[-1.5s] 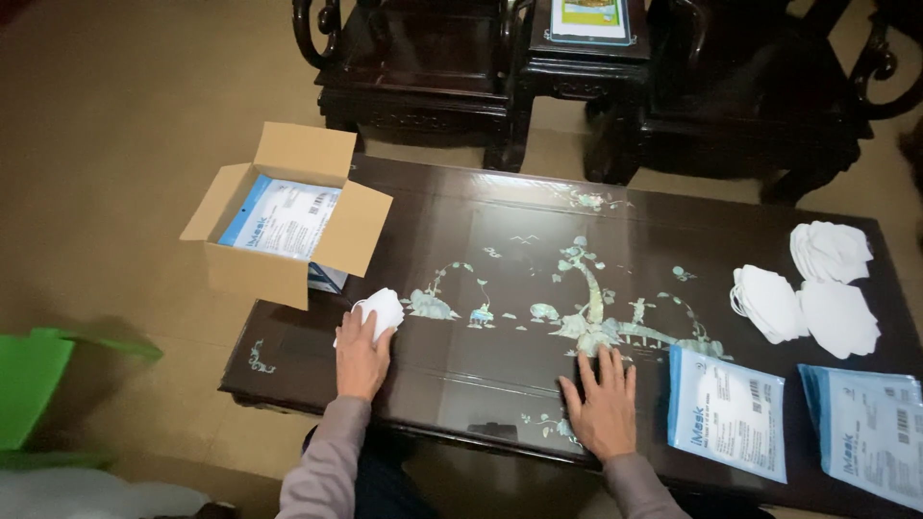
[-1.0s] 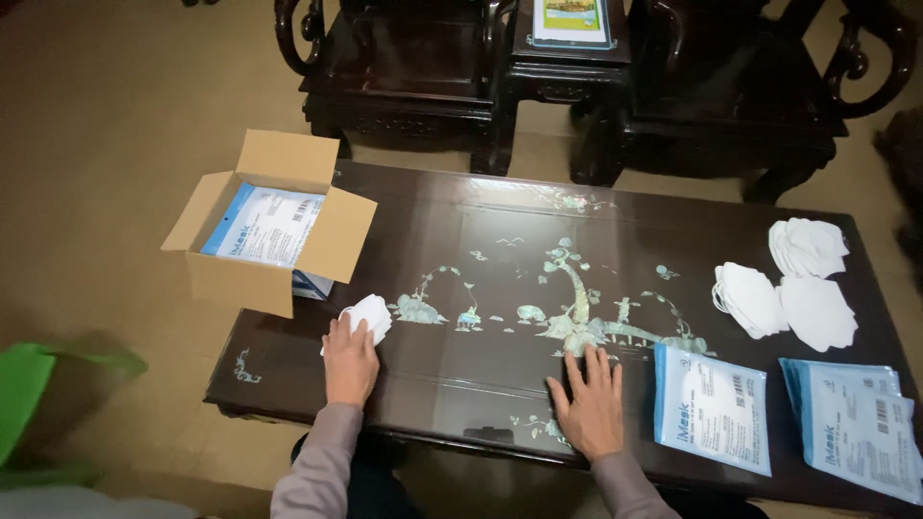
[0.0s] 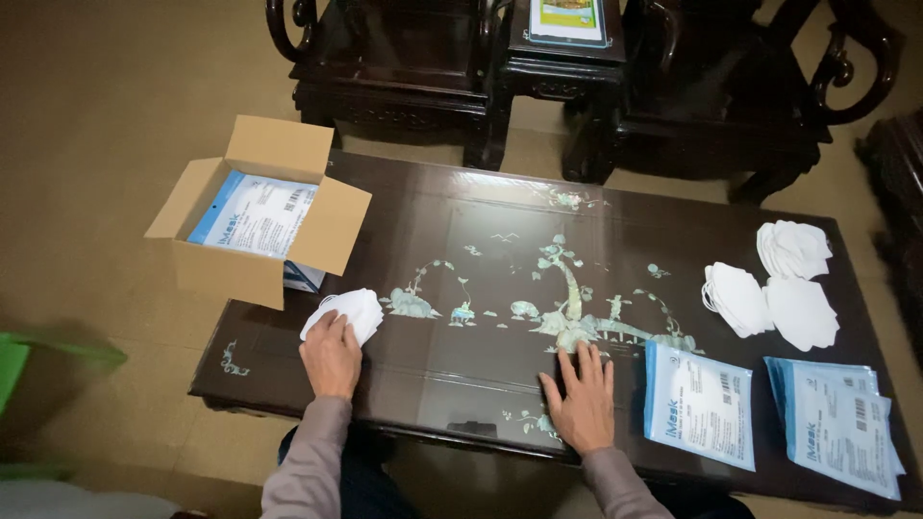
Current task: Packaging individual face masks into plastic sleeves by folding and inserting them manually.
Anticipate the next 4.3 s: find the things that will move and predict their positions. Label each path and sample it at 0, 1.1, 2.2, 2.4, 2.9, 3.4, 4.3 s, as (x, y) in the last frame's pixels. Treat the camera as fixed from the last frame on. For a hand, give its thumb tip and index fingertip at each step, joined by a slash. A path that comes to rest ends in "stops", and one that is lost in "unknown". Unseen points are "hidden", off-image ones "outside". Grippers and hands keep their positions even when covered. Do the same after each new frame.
blue and white plastic mask sleeve: (699, 405) (699, 405) (699, 405) (699, 405) (701, 402) (619, 385) (606, 384)
white face mask: (340, 317) (519, 394) (523, 390) (521, 380) (527, 386) (557, 401) (570, 388)
left hand: (347, 329)/(346, 319) (506, 367)/(514, 360) (515, 362)/(520, 367) (523, 370)/(523, 369) (524, 372)/(527, 373) (556, 385)/(556, 393) (566, 366)/(593, 382)
right hand: (542, 380)/(560, 349) (541, 370)/(538, 380) (546, 383)/(544, 392) (544, 384)/(538, 388) (649, 391)/(672, 390) (587, 403)/(589, 397) (575, 403)/(581, 414)

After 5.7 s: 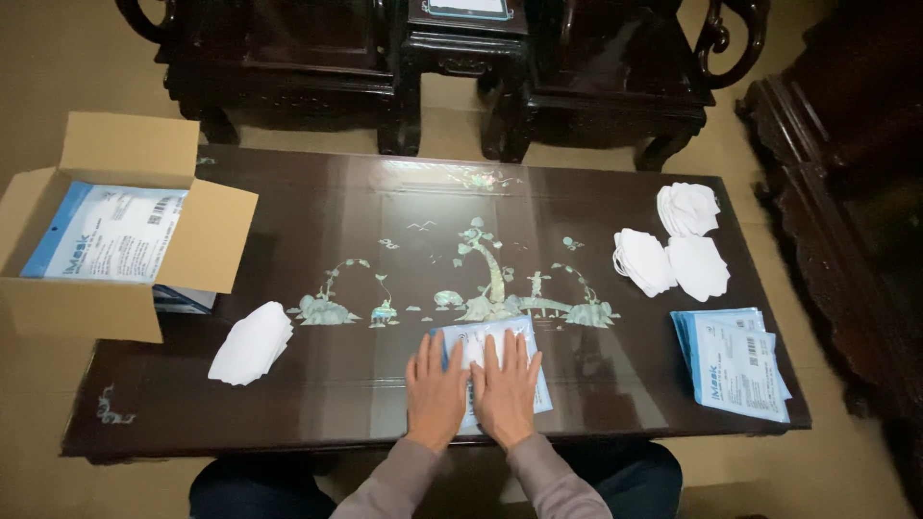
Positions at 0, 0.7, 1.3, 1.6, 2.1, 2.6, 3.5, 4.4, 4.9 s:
blue and white plastic mask sleeve: (490, 375) (629, 362) stops
white face mask: (249, 343) (249, 343) (249, 343) (249, 343) (245, 338) (244, 341) (449, 400) (455, 380) (453, 379)
left hand: (466, 371)/(458, 343) (414, 361)/(395, 330) (415, 355)/(397, 328) (299, 325)/(269, 302) (281, 341)/(253, 326) (260, 348)/(257, 344) (452, 369)/(456, 373) (448, 365)/(443, 350) (443, 359)/(450, 357)
right hand: (475, 367)/(489, 336) (609, 352)/(626, 331) (485, 351)/(500, 324) (482, 352)/(498, 323) (491, 356)/(506, 325) (490, 356)/(504, 326) (474, 381)/(451, 373) (468, 369)/(478, 364) (472, 371)/(477, 380)

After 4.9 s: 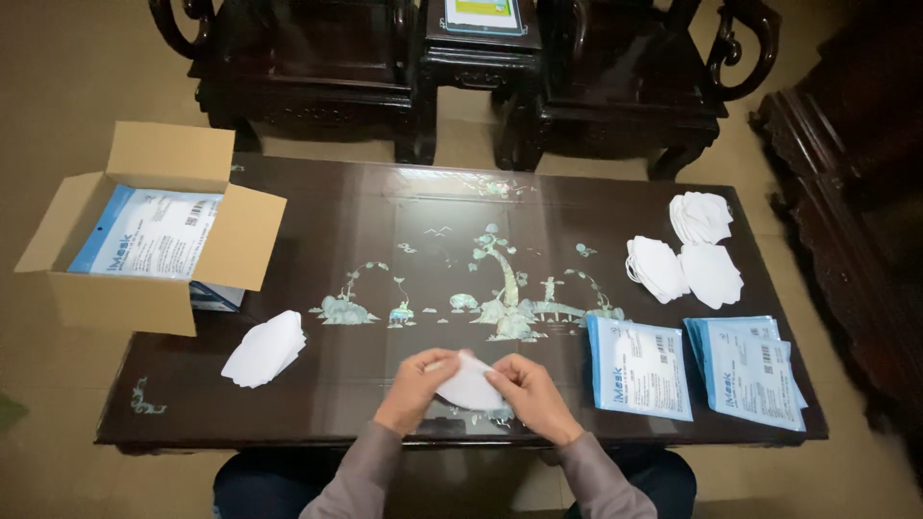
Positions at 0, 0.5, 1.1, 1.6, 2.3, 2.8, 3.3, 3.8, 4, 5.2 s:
blue and white plastic mask sleeve: (639, 368) (643, 364) (576, 359) (554, 362) (542, 361) (510, 374) (504, 371) (509, 374) (514, 373) (639, 371)
white face mask: (469, 382) (459, 376) (500, 381) (513, 390) (507, 380) hidden hidden hidden hidden hidden
left hand: (459, 362)/(466, 361) (457, 362)/(461, 363) (501, 367)/(506, 367) (515, 377)/(498, 396) (499, 364)/(522, 366) (495, 367)/(501, 362) (482, 362)/(468, 379) (488, 377)/(487, 348) (481, 373)/(476, 343) (431, 361)/(418, 332)
right hand: (488, 374)/(491, 384) (597, 350)/(614, 340) (542, 378)/(548, 376) (536, 374)/(539, 370) (517, 386)/(524, 392) (552, 365)/(571, 346) (542, 372)/(544, 351) (497, 377)/(504, 346) (502, 374)/(512, 345) (510, 364)/(525, 338)

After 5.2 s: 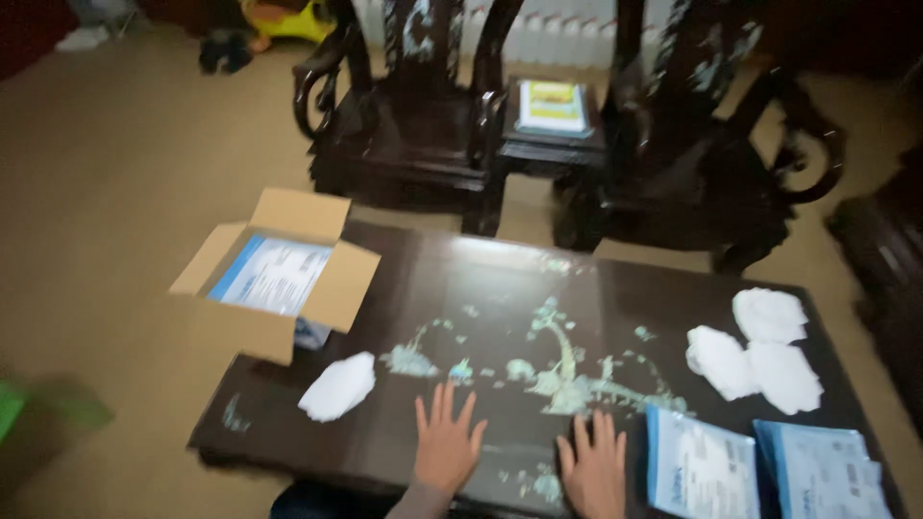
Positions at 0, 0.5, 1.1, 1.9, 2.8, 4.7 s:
blue and white plastic mask sleeve: (702, 464) (702, 464) (702, 464) (702, 464) (702, 464) (723, 466)
white face mask: (336, 386) (334, 386) (337, 385) (520, 457) (521, 457) hidden
left hand: (485, 425)/(475, 395) (371, 382)/(356, 361) (352, 397)/(353, 384) (516, 437)/(518, 437) (512, 434)/(512, 429) unknown
right hand: (561, 443)/(578, 418) (560, 447)/(576, 420) (559, 445)/(577, 417) (548, 447)/(546, 418) (533, 441)/(536, 437) (655, 461)/(677, 452)

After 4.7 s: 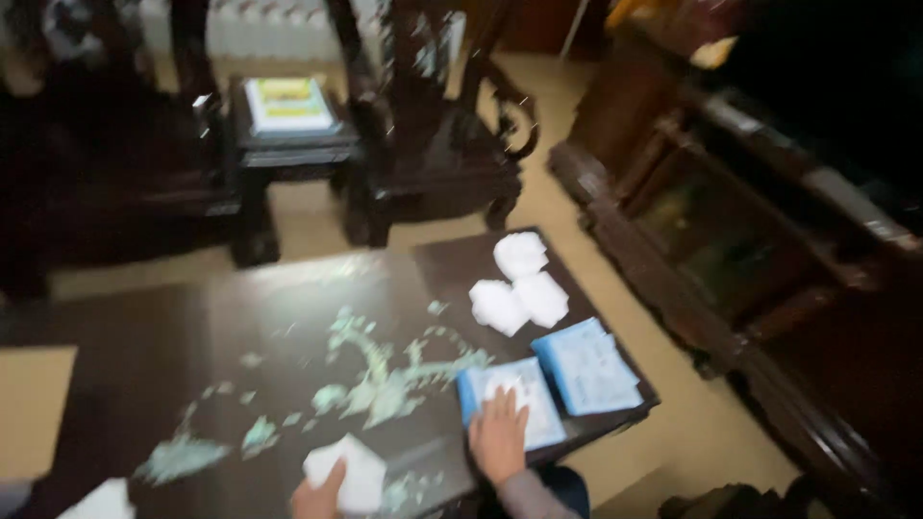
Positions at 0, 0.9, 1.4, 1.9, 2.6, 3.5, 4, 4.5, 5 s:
blue and white plastic mask sleeve: (512, 402) (420, 439) (412, 446) (380, 471) (393, 462) (501, 409) stops
white face mask: (98, 503) (98, 503) (98, 503) (98, 503) (98, 503) (98, 503) outside outside outside
right hand: (472, 422)/(485, 404) (409, 455)/(411, 446) (396, 474)/(409, 478) (431, 444)/(440, 423) (382, 473)/(388, 437) (430, 434)/(433, 400) (372, 469)/(377, 430) stops

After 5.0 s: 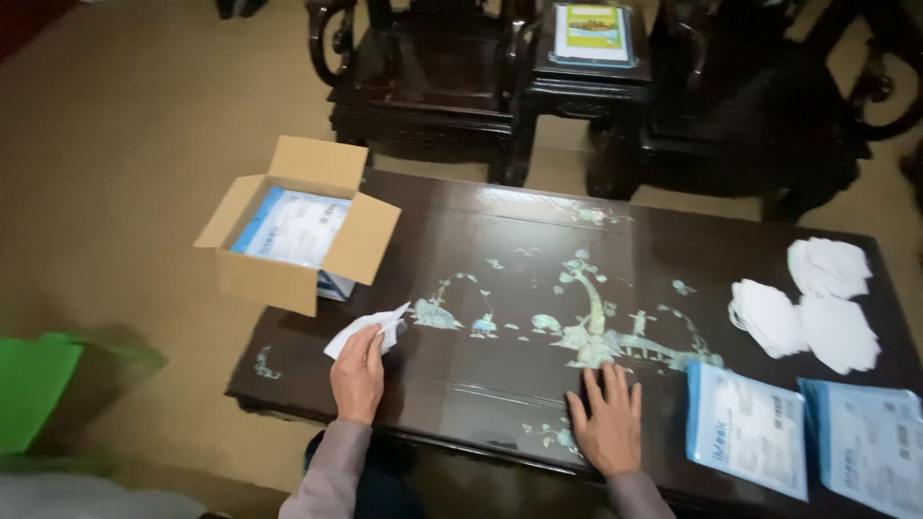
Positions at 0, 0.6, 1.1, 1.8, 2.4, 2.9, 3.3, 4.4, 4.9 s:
blue and white plastic mask sleeve: (746, 430) (746, 430) (746, 430) (746, 430) (747, 423) (748, 426) (747, 423) (631, 402) (619, 401)
white face mask: (365, 333) (549, 419) (551, 411) (554, 423) (545, 402) (548, 408) (548, 403) (588, 425) (579, 408)
left hand: (382, 340)/(382, 329) (545, 387)/(552, 388) (540, 385)/(539, 379) (554, 407)/(549, 397) (548, 384)/(544, 391) (545, 389)/(548, 390) (552, 390)/(547, 393) (589, 405)/(586, 415) (570, 391)/(584, 400)
right hand: (570, 398)/(586, 369) (565, 414)/(553, 393) (565, 386)/(565, 394) (562, 409)/(562, 402) (685, 399)/(702, 393) (707, 426)/(716, 428) (691, 442)/(713, 419) (608, 416)/(610, 415) (589, 425)/(590, 412)

